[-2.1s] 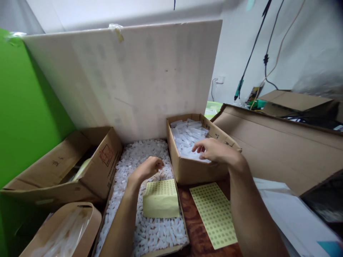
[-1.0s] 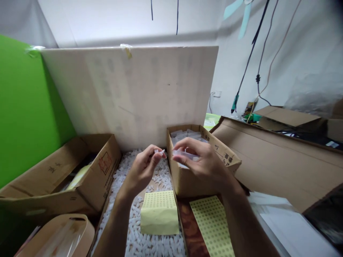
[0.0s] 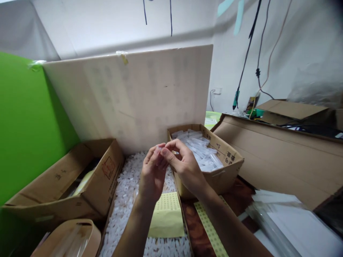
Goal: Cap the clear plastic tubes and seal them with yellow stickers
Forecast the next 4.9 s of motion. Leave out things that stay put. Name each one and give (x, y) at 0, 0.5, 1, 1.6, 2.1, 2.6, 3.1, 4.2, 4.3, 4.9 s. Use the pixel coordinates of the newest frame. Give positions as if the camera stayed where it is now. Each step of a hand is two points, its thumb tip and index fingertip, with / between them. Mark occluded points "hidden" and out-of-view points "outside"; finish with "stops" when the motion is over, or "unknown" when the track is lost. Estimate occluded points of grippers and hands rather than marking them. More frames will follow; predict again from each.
clear plastic tube: (173, 154) (171, 156) (173, 154) (178, 152) (170, 158) (168, 159) (169, 160) (166, 153) (167, 153) (170, 151)
small white plastic tip: (160, 149) (160, 153) (163, 153) (170, 149) (158, 157) (158, 158) hidden hidden hidden hidden
clear plastic cap: hidden hidden hidden hidden (152, 156) (150, 160) (156, 160) (155, 156) (157, 156) (160, 158)
left hand: (161, 150)/(163, 147) (157, 154)/(160, 149) (153, 185)/(149, 186) (156, 176)/(153, 177) (157, 161)/(158, 156) (151, 161)/(156, 160) (158, 160)/(157, 158) (159, 159)/(159, 155) (160, 161)/(161, 156) (166, 162)/(162, 152)
right hand: (160, 149)/(163, 152) (159, 152)/(159, 155) (163, 153)/(166, 156) (169, 148)/(174, 153) (163, 160)/(159, 157) (162, 162)/(162, 159) (160, 162)/(162, 160) (163, 153)/(168, 150) (161, 153)/(170, 153) (165, 150)/(171, 147)

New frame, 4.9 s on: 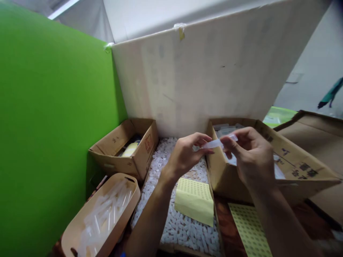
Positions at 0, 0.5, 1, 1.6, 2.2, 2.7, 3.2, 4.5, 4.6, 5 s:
folded yellow sticker sheet: (195, 201) (195, 201) (195, 201) (195, 201) (195, 201) (195, 201) (197, 198) (214, 149) (214, 149) (220, 154)
clear plastic tube: (224, 141) (228, 140) (231, 143) (236, 139) (231, 143) (231, 144) (230, 144) (234, 147) (236, 146) (239, 150)
clear plastic cap: (209, 145) (214, 145) (220, 156) (221, 148) (226, 153) (229, 155) (232, 157) hidden hidden hidden
left hand: (215, 151)/(213, 140) (219, 147)/(209, 141) (224, 152)/(226, 169) (227, 151)/(222, 164) (189, 156)/(201, 157) (188, 162)/(199, 164) (197, 202)/(199, 181) (212, 147)/(214, 149) (212, 146)/(214, 148) (217, 150)/(212, 159)
right hand: (221, 137)/(228, 136) (227, 137)/(227, 131) (236, 138)/(230, 129) (227, 138)/(236, 129) (224, 134)/(227, 128) unknown

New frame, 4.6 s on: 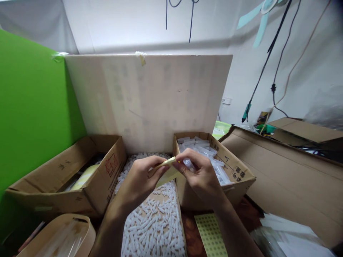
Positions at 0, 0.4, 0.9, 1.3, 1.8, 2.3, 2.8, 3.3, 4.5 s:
folded yellow sticker sheet: (167, 171) (170, 177) (170, 177) (172, 174) (172, 174) (172, 177) (171, 179) (165, 181) (163, 182)
clear plastic tube: (187, 163) (188, 168) (190, 169) (192, 167) (190, 166) (190, 167) (186, 168) (183, 171) (181, 175)
left hand: (169, 166)/(172, 166) (173, 169)/(170, 178) (174, 169)/(170, 179) (171, 167)/(170, 169) (167, 165)/(169, 170) (167, 167)/(169, 168) (166, 167)/(167, 170) (158, 169)/(160, 171) (156, 170)/(157, 174)
right hand: (173, 162)/(174, 164) (173, 167)/(169, 165) (175, 168)/(172, 171) (177, 164)/(176, 169) (174, 164)/(176, 169) (174, 164)/(175, 169) (172, 168)/(172, 170) (169, 171)/(169, 174) (168, 174)/(166, 177)

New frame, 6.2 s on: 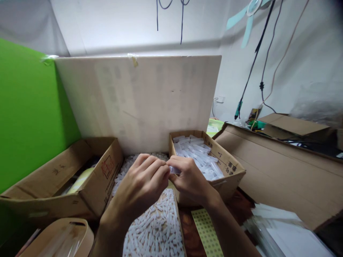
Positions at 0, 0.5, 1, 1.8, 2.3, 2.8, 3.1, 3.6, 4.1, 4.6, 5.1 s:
folded yellow sticker sheet: (170, 184) (170, 184) (168, 186) (154, 185) (148, 179) (145, 176) (157, 208) (163, 237) stops
clear plastic tube: (174, 171) (174, 171) (178, 170) (176, 168) (109, 219) hidden hidden hidden hidden hidden hidden
clear plastic tube: hidden hidden hidden hidden hidden hidden hidden (193, 160) (198, 146) (176, 158) (179, 160)
small white plastic tip: hidden hidden hidden hidden hidden hidden hidden hidden (163, 177) (165, 159) (166, 161)
left hand: (166, 171)/(169, 176) (166, 173)/(169, 176) (172, 173)/(175, 169) (168, 166)/(164, 157) unknown
right hand: (168, 172)/(167, 176) (166, 172)/(166, 176) (166, 170)/(167, 175) (159, 168)/(161, 173) (94, 229)/(89, 216) (142, 157)/(138, 157) (195, 165)/(196, 165) (193, 162)/(193, 164) (190, 149)/(193, 150) (175, 153)/(178, 155) (172, 156)/(182, 159)

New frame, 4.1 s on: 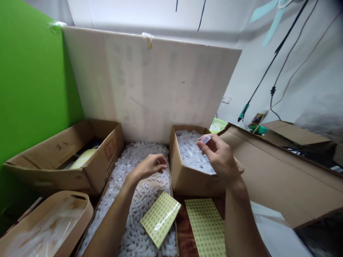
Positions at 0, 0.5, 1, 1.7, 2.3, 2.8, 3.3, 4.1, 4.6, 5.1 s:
clear plastic tube: (205, 141) (184, 148) (188, 150) (184, 153) (182, 150) (186, 149) (181, 152) (205, 146) (205, 141) (200, 144)
small white plastic tip: (163, 166) (173, 148) (174, 150) (171, 154) (169, 148) hidden hidden hidden hidden hidden
clear plastic cap: hidden hidden hidden hidden (157, 144) (175, 149) (171, 153) (187, 145) hidden hidden
left hand: (167, 168)/(166, 168) (169, 149)/(170, 145) (170, 150)/(172, 147) (145, 169)/(142, 167) (160, 142)/(160, 138) (176, 153)/(171, 147) (179, 156)/(173, 156) (176, 170)/(166, 167) unknown
right hand: (196, 142)/(198, 143) (184, 144)/(185, 145) (182, 145)/(190, 149) (174, 151)/(178, 153) (175, 150)/(179, 151) (181, 144)/(184, 148) (181, 147)/(187, 152) (193, 139)/(197, 142) (193, 141)/(195, 145) (189, 143)/(192, 148)

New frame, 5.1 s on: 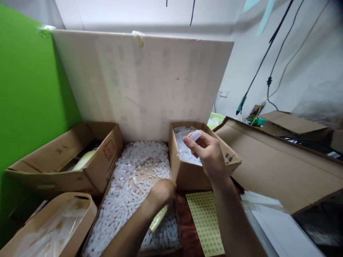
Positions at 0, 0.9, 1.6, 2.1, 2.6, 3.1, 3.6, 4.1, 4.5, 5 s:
folded yellow sticker sheet: (160, 216) (166, 159) (165, 156) (165, 157) (165, 158) (165, 161) (160, 162) (162, 162) (171, 168) (171, 169)
clear plastic tube: (194, 137) (182, 151) (183, 151) (181, 153) (180, 154) (181, 153) (177, 155) (177, 155) (174, 156) (174, 156)
left hand: (169, 211)/(172, 198) (169, 155)/(166, 156) (167, 152)/(166, 151) (163, 152)/(162, 154) (163, 153)/(162, 155) (164, 154)/(164, 155) (160, 153)/(160, 157) (161, 154)/(162, 157) (165, 158)/(171, 158) (167, 158)/(172, 160)
right hand: (183, 137)/(187, 142) (170, 153)/(169, 155) (173, 151)/(170, 154) (172, 152)/(169, 155) (171, 154)/(168, 157) (168, 153)/(167, 156) (165, 154)/(165, 156) (165, 154)/(164, 157) (169, 156)/(165, 159) (168, 157)/(166, 161)

